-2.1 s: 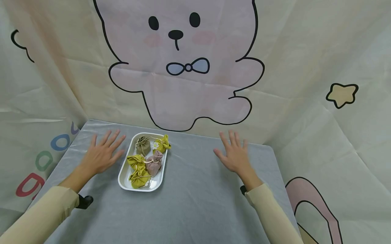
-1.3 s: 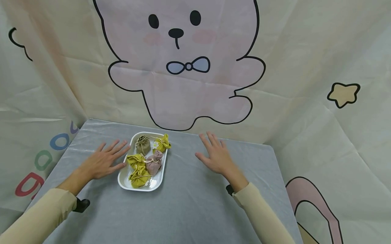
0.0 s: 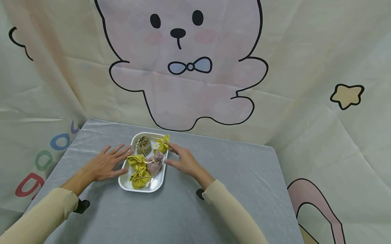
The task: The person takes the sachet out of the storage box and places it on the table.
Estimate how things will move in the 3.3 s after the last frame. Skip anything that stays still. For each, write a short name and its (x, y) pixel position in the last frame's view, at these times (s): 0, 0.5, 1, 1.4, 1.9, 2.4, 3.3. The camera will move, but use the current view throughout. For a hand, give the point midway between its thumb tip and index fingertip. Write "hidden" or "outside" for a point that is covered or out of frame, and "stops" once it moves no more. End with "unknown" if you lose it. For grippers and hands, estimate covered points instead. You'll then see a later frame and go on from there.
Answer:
right hand: (168, 153) (159, 155) (156, 156) (155, 156) (155, 157) (154, 157) (160, 149)

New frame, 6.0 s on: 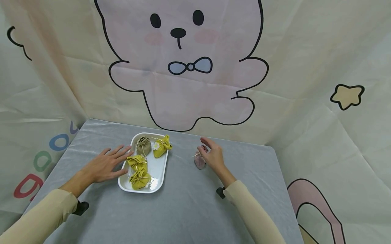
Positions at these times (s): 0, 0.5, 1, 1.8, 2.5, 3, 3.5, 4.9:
yellow sachet with white flower: (162, 147) (162, 147) (162, 147) (162, 147) (158, 146) (158, 146) (159, 147) (172, 138)
right hand: (202, 143) (185, 138) (176, 138) (170, 140) (166, 140) (164, 140) (166, 137) (180, 127)

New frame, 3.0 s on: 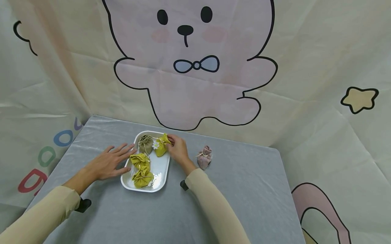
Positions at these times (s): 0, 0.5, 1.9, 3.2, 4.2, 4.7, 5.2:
yellow sachet with white flower: (162, 146) (163, 147) (177, 138) (189, 151) (191, 151) stops
right hand: (168, 139) (170, 137) (184, 127) (195, 141) (179, 143) (159, 157) (147, 168)

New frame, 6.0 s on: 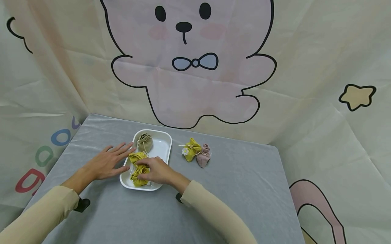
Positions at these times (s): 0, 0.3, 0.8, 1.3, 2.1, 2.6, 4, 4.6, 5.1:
yellow drawstring sachet: (139, 176) (140, 176) (139, 177) (140, 177) (149, 173) (158, 171) (188, 164) stops
right hand: (137, 172) (137, 172) (138, 173) (138, 172) (148, 166) (158, 164) (193, 157) stops

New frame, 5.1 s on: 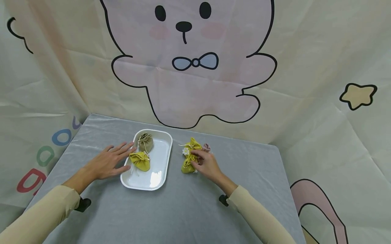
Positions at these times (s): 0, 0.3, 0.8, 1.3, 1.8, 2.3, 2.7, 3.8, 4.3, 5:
yellow drawstring sachet: (141, 161) (141, 161) (141, 161) (141, 161) (141, 161) (141, 161) (139, 161) (142, 162) (147, 159) (155, 156)
right hand: (193, 158) (189, 154) (174, 149) (152, 152) (142, 156) (136, 157) (135, 157) (140, 155) (145, 152) (154, 148)

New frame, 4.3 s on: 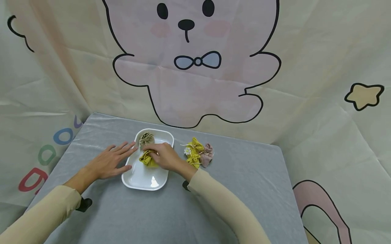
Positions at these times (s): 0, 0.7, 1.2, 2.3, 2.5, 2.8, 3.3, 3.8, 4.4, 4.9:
yellow drawstring sachet: (148, 159) (157, 156) (171, 156) (205, 163) (207, 165) (208, 169) (209, 172) stops
right hand: (147, 152) (155, 148) (173, 149) (208, 158) (211, 160) (211, 164) (212, 166) (211, 165) (202, 153) (185, 142)

